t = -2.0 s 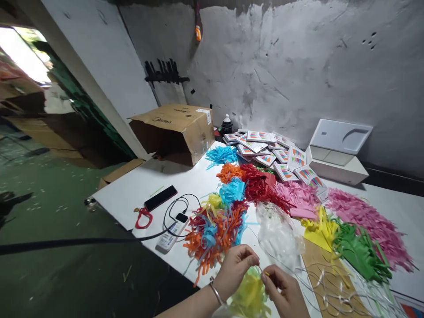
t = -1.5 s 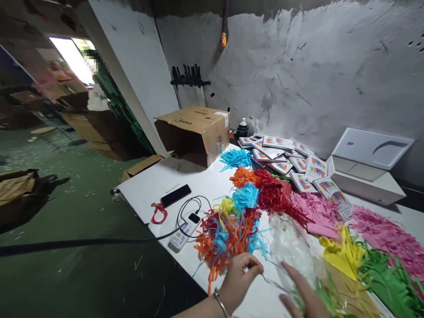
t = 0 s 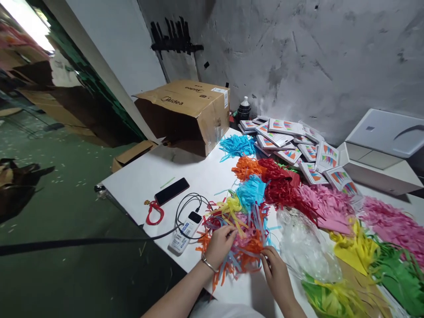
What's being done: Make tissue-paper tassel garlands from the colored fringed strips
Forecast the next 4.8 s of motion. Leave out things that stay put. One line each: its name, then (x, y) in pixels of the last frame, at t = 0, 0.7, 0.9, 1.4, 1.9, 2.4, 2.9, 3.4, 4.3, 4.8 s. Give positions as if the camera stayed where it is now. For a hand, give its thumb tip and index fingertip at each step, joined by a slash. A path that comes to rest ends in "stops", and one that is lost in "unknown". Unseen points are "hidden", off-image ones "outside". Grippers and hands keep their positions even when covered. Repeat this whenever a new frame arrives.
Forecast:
orange paper tassel: (244, 254) (258, 256) (252, 250) (260, 293) (238, 273) (238, 277) outside outside outside (255, 317)
red paper tassel: (258, 217) (258, 217) (258, 217) (256, 218) (255, 218) (259, 218) (277, 279) outside outside (247, 287)
thin white ribbon: (290, 268) outside outside hidden hidden hidden outside outside outside outside
left hand: (236, 231)/(239, 234) (253, 241)/(252, 242) (242, 236)/(243, 236) (254, 279)/(256, 276) (234, 244)/(236, 245) (231, 243)/(233, 246) (283, 266)/(286, 263) (304, 309)/(300, 303) (318, 309)/(309, 308) (252, 256)/(251, 259)
right hand: (264, 256)/(258, 256) (266, 261)/(258, 260) (274, 255)/(267, 257) (249, 226)/(246, 227) (249, 229)/(247, 231) (259, 223)/(258, 227) (289, 274)/(286, 275) (329, 315)/(323, 316) outside/(323, 307) (316, 310)/(306, 295)

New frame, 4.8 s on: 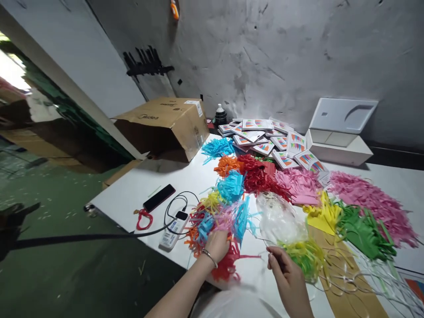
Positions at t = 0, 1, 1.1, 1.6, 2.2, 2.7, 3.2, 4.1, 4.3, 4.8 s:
orange paper tassel: (218, 270) (231, 265) (232, 264) (240, 261) (228, 289) (235, 308) (237, 307) (238, 306) (239, 306) (242, 302)
red paper tassel: (227, 263) (229, 277) (230, 276) (238, 273) (238, 289) (251, 296) (252, 293) (254, 294) (255, 294) (260, 295)
pink paper tassel: (225, 223) (246, 244) (248, 246) (250, 243) (251, 269) (257, 268) (256, 259) (257, 263) (259, 262) (263, 265)
thin white ribbon: (344, 276) (353, 283) (355, 286) (354, 286) (354, 288) (351, 282) (347, 279) (351, 282) (352, 282) (359, 283)
left hand: (230, 237)/(230, 240) (235, 256)/(245, 253) (235, 257)/(246, 253) (237, 256)/(250, 251) (254, 256)/(258, 253) (262, 254)/(258, 251) (260, 250)/(256, 247) (260, 251)/(257, 246) (261, 252)/(258, 248) (264, 251)/(261, 253)
right hand: (268, 257)/(266, 251) (283, 246)/(279, 246) (279, 254)/(273, 255) (276, 252)/(270, 250) (272, 264)/(263, 262) (275, 272)/(268, 266) (274, 268)/(268, 267) (273, 266)/(267, 269) (273, 264)/(267, 268) (279, 264)/(271, 263)

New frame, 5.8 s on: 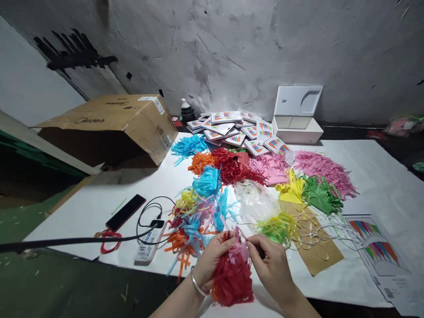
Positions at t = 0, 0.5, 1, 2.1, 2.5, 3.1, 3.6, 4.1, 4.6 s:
orange paper tassel: (217, 290) (216, 289) (218, 283) (221, 284) (223, 284) (225, 285) (226, 284) (227, 282) (227, 274)
red paper tassel: (234, 279) (234, 279) (225, 268) (231, 271) (233, 271) (236, 270) (236, 267) (235, 268) (233, 260)
pink paper tassel: (238, 253) (239, 255) (241, 249) (292, 229) stops
thin white ribbon: (310, 235) (311, 236) (309, 235) (314, 236) (314, 236) (314, 236) (314, 235) (314, 235) (320, 236)
left hand: (237, 239)/(237, 240) (243, 245)/(241, 249) (220, 223)/(220, 227) (239, 244)/(241, 239) (242, 247)/(242, 231) (232, 232)/(235, 240) (237, 238)/(235, 243) (237, 240)/(242, 244) (230, 230)/(232, 236)
right hand: (250, 246)/(246, 249) (246, 245)/(241, 243) (256, 243)/(256, 250) (247, 231)/(242, 236) (242, 240)/(235, 241) (246, 240)/(242, 241) (246, 243)/(241, 243) (242, 240)/(240, 243) (242, 242)/(241, 248)

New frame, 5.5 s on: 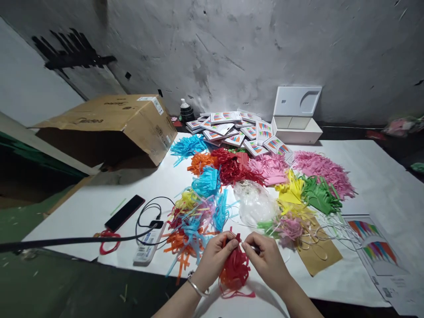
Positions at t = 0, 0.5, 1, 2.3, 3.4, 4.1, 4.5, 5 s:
yellow paper tassel: (296, 216) (296, 216) (296, 216) (296, 216) (290, 212) (284, 215) (298, 216) (298, 216)
green paper tassel: (269, 227) (269, 227) (269, 227) (269, 227) (280, 220) (275, 222) (307, 239) (307, 239)
orange paper tassel: (228, 277) (228, 281) (230, 273) (213, 246) (226, 263) (211, 245) (219, 248) (232, 270)
red paper tassel: (235, 266) (234, 264) (239, 264) (322, 257) (280, 235) (259, 245) (326, 262) (326, 262)
thin white ribbon: (315, 235) (315, 237) (324, 234) (249, 224) (259, 225) (253, 226) (254, 226) (281, 230)
left hand: (239, 240)/(236, 249) (239, 244)/(241, 247) (237, 239)/(238, 244) (213, 221)/(215, 227) (218, 224)/(216, 229) (195, 211)/(187, 216) (226, 217)/(221, 223) (238, 235)/(238, 224)
right hand: (244, 244)/(247, 255) (242, 245)/(242, 247) (243, 244)/(240, 247) (270, 228)/(264, 221) (281, 218)/(274, 215) (282, 233)/(277, 234) (283, 228)/(276, 220) (246, 233)/(242, 238)

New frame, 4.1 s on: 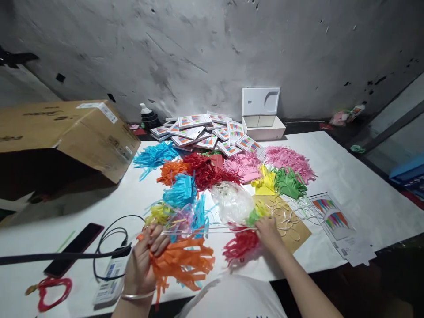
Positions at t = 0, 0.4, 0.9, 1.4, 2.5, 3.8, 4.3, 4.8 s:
yellow paper tassel: (261, 209) (273, 207) stops
green paper tassel: (254, 218) (281, 227) stops
orange paper tassel: (182, 260) (191, 261) (208, 280) (207, 266) (208, 268) (196, 280) (188, 283) (193, 266)
red paper tassel: (241, 245) (299, 243) stops
blue paper tassel: (199, 215) (199, 215) (199, 215) (199, 215) (199, 215) (199, 215) (198, 222) (192, 242)
thin white ribbon: (229, 228) (228, 228) (252, 225) (251, 225) (253, 227) (245, 228) (247, 229) (239, 229)
left hand: (159, 229)/(150, 236) (196, 226)/(193, 233) (212, 241)/(213, 229) (212, 244)/(212, 244) (208, 245)/(205, 243) (194, 272)/(194, 266) (188, 259)/(193, 258) (190, 241)/(192, 241)
right hand: (259, 227)/(255, 229) (256, 223)/(249, 216) (219, 237)/(216, 243) (221, 236)/(218, 238) (220, 241)/(220, 248) (209, 239)/(209, 240) (206, 233)/(206, 236) (204, 234)/(207, 239)

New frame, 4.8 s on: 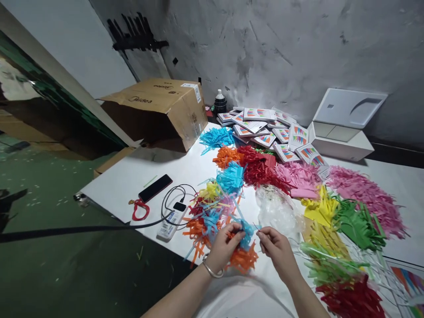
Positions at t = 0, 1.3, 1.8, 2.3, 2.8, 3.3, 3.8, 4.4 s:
orange paper tassel: (243, 257) (254, 285) (254, 285) (257, 286) (252, 257) (262, 279) (260, 276) (259, 266)
blue paper tassel: (245, 233) (259, 258) (261, 258) (263, 262) (291, 256) (287, 239) stops
thin white ribbon: (298, 249) (312, 258) (311, 257) (312, 257) (267, 241) (310, 253) (310, 253) (309, 257)
left hand: (244, 231)/(244, 231) (261, 247)/(259, 246) (261, 250)/(262, 248) (266, 254)/(269, 251) (251, 226)/(247, 235) (264, 248)/(265, 243) (262, 244)/(267, 248) (262, 247)/(260, 240)
right hand: (258, 233)/(257, 237) (268, 263)/(264, 267) (271, 253)/(267, 258) (269, 247)/(267, 253) (291, 254)/(291, 251) (275, 250)/(266, 244) (275, 249)/(267, 244) (274, 255)/(270, 260)

